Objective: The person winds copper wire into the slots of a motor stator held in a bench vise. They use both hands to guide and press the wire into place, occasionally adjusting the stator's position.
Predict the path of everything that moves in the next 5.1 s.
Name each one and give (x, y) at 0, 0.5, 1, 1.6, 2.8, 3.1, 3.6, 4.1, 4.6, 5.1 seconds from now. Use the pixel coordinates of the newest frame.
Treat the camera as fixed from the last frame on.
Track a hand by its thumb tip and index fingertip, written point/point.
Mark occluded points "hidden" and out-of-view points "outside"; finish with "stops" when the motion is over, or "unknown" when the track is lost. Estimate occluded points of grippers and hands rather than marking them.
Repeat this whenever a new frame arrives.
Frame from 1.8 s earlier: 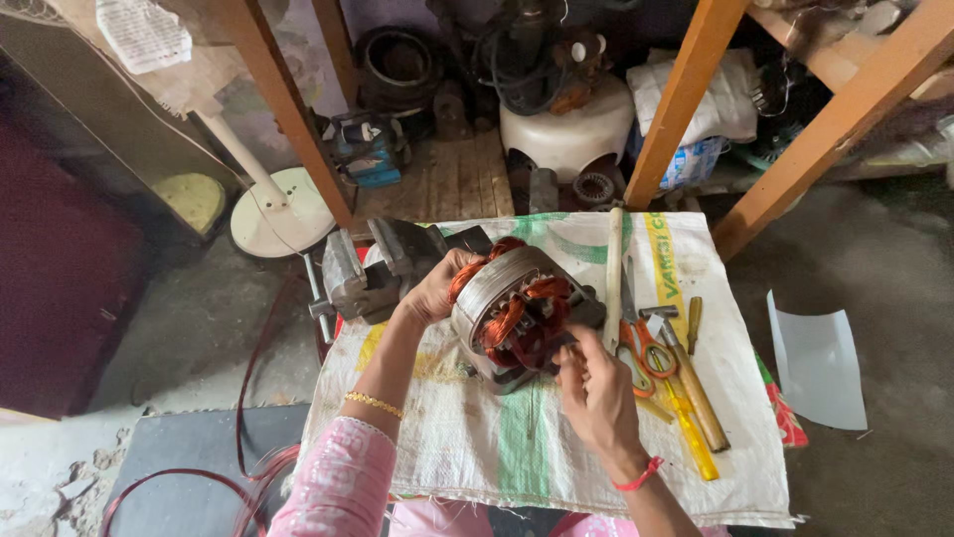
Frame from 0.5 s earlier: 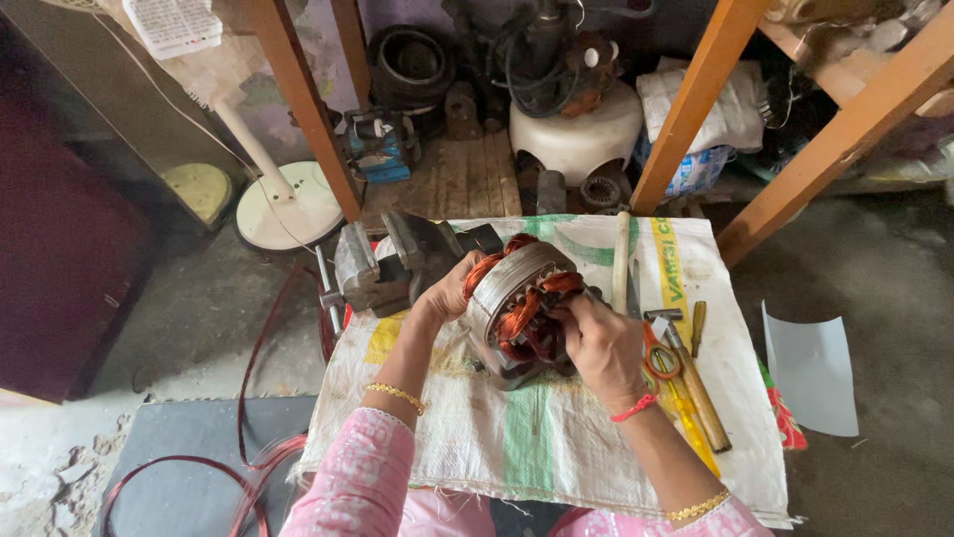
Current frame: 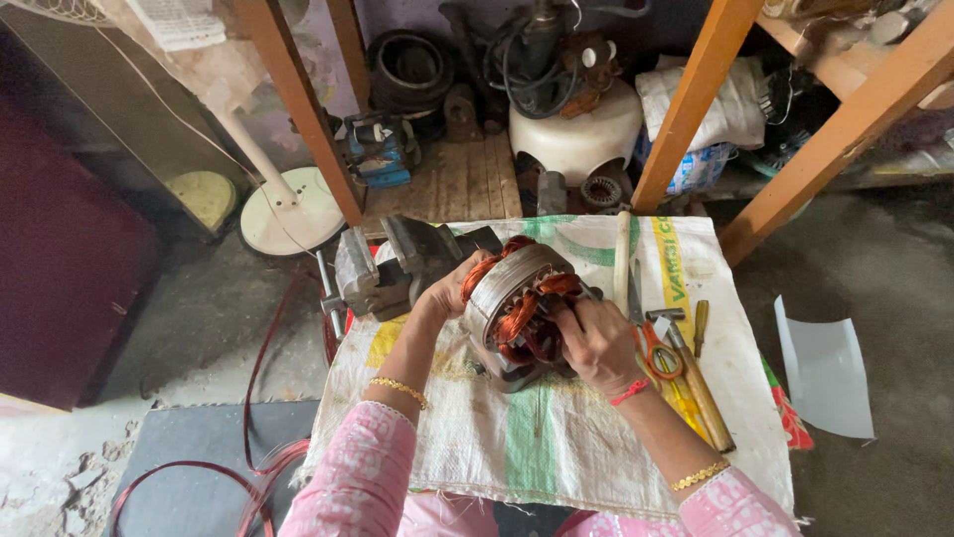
right hand: (569, 327)/(565, 311) (560, 320)/(565, 299) (549, 327)/(554, 311) (557, 328)/(564, 326) (557, 354)/(544, 314) (563, 348)/(547, 305) (568, 335)/(548, 314) (552, 352)/(539, 316) (560, 344)/(546, 308) (568, 331)/(559, 319)

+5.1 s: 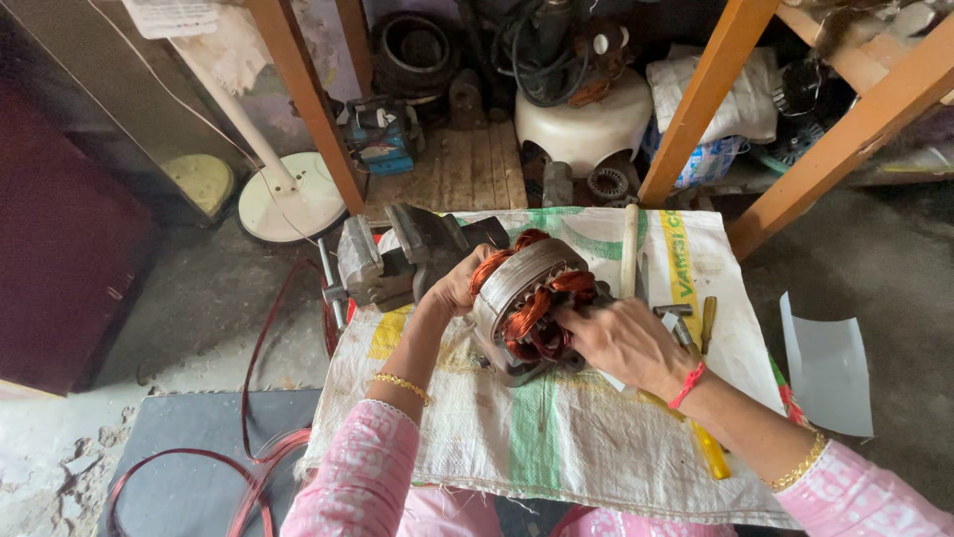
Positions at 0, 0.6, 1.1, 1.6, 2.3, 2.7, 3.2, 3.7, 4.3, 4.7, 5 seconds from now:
left hand: (512, 289)/(509, 283) (510, 291)/(508, 265) (513, 279)/(520, 275) (517, 272)/(520, 269) (517, 268)/(517, 256) (504, 278)/(514, 262) (531, 272)/(535, 269) (527, 262)/(530, 270) (522, 275)/(529, 271) (525, 276)/(528, 274) (529, 268)/(528, 272)
right hand: (575, 330)/(566, 317) (567, 343)/(569, 318) (569, 336)/(571, 314) (567, 339)/(570, 313) (569, 343)/(571, 312) (586, 342)/(576, 312) (585, 341)/(575, 314) (557, 327)/(577, 332) (560, 315)/(569, 307) (556, 316)/(566, 316) (554, 324)/(565, 317)

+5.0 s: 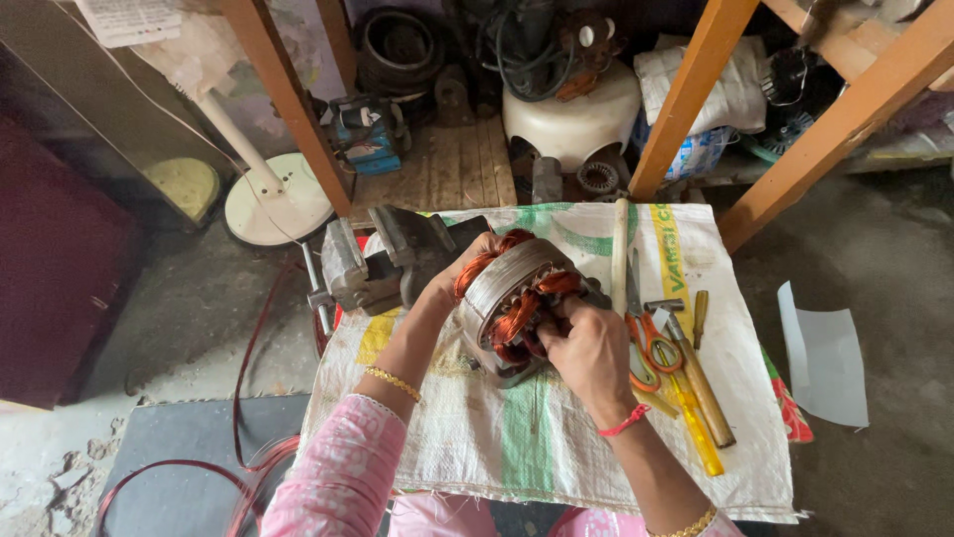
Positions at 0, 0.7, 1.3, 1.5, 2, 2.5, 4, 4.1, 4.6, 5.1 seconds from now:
left hand: (520, 267)/(520, 272) (516, 273)/(513, 279) (515, 271)/(519, 266) (515, 272)/(522, 264) (504, 270)/(506, 266) (509, 278)/(517, 278) (500, 271)/(504, 261) (503, 276)/(504, 260) (499, 269)/(503, 256) (508, 266)/(510, 269)

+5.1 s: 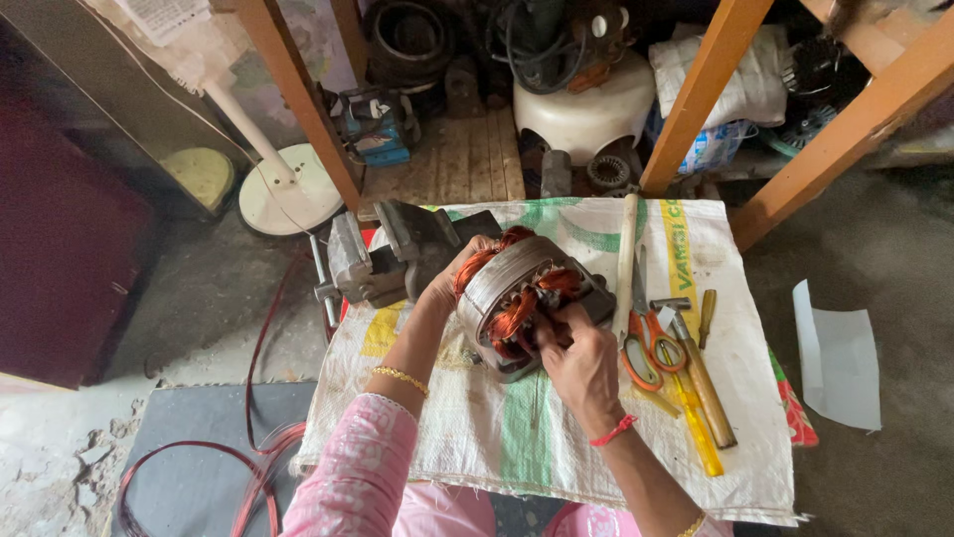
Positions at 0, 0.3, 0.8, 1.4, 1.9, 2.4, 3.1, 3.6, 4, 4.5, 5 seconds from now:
thin flat wooden stick: (659, 401) (659, 401) (659, 401) (659, 401) (648, 384) (637, 367) hidden hidden hidden (546, 318) hidden
left hand: (511, 262)/(514, 264) (512, 260)/(513, 265) (509, 264)/(514, 261) (499, 247)/(504, 254) (495, 245)/(501, 252) (499, 244)/(503, 250) (511, 262)/(513, 263) (511, 267)/(515, 262) (514, 266)/(510, 268) (498, 249)/(503, 254) (509, 278)/(510, 272)
right hand: (541, 326)/(554, 315) (542, 322)/(553, 316) (545, 317)/(573, 273) (561, 321)/(578, 304) (656, 383)/(666, 364) (640, 407)/(646, 381) (542, 322)/(545, 318) (536, 326)/(539, 314) (546, 329)/(556, 334) (546, 316)/(550, 315) (538, 314)/(539, 305)

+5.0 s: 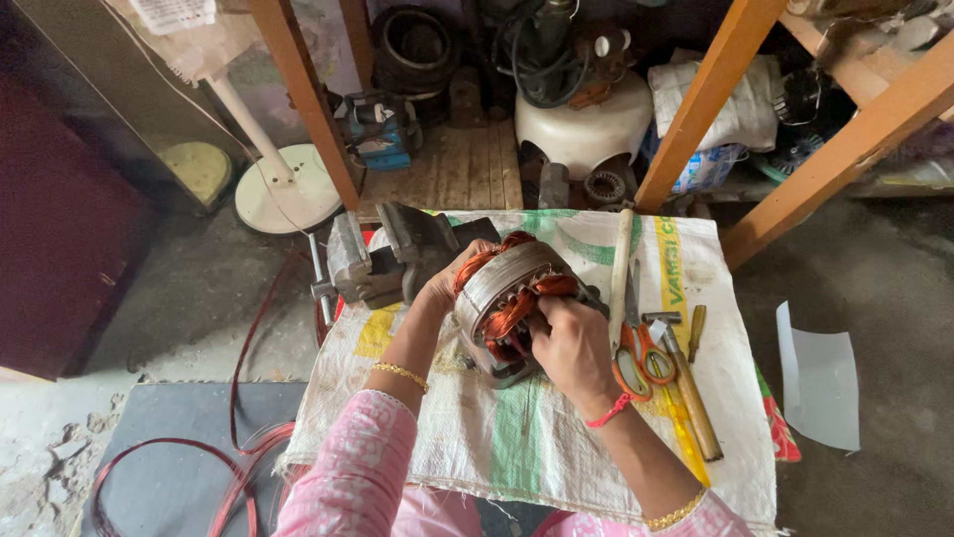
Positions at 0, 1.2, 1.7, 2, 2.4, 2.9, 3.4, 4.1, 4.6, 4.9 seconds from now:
left hand: (508, 282)/(509, 277) (506, 265)/(503, 270) (499, 246)/(502, 255) (509, 279)/(518, 269) (511, 268)/(515, 268) (512, 267)/(510, 271) (510, 272)/(507, 273) (509, 275)/(512, 259) (507, 285)/(510, 277) (500, 278)/(498, 256)
right hand: (536, 319)/(538, 309) (548, 325)/(556, 329) (533, 324)/(534, 314) (538, 326)/(532, 312) (536, 327)/(537, 314) (546, 332)/(551, 333) (551, 315)/(551, 306) (548, 327)/(549, 313) (559, 333)/(564, 335) (538, 316)/(539, 310)

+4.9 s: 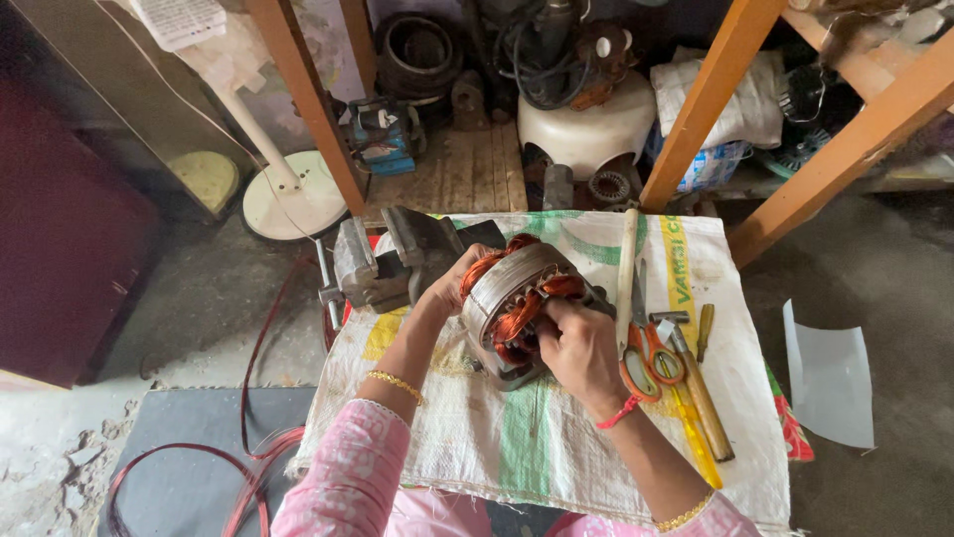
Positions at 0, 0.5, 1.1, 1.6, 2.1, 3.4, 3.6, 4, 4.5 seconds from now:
left hand: (505, 283)/(502, 261) (502, 291)/(504, 261) (503, 273)/(503, 256) (501, 266)/(501, 272) (508, 285)/(506, 263) (502, 285)/(499, 265) (509, 287)/(510, 284) (508, 293)/(513, 279) (505, 280)/(507, 267)
right hand: (543, 320)/(544, 314) (546, 330)/(542, 321) (555, 340)/(565, 345) (545, 322)/(547, 321) (547, 323)/(544, 320) (544, 317)/(544, 307) (544, 321)/(543, 314) (553, 329)/(551, 320) (564, 340)/(572, 344)

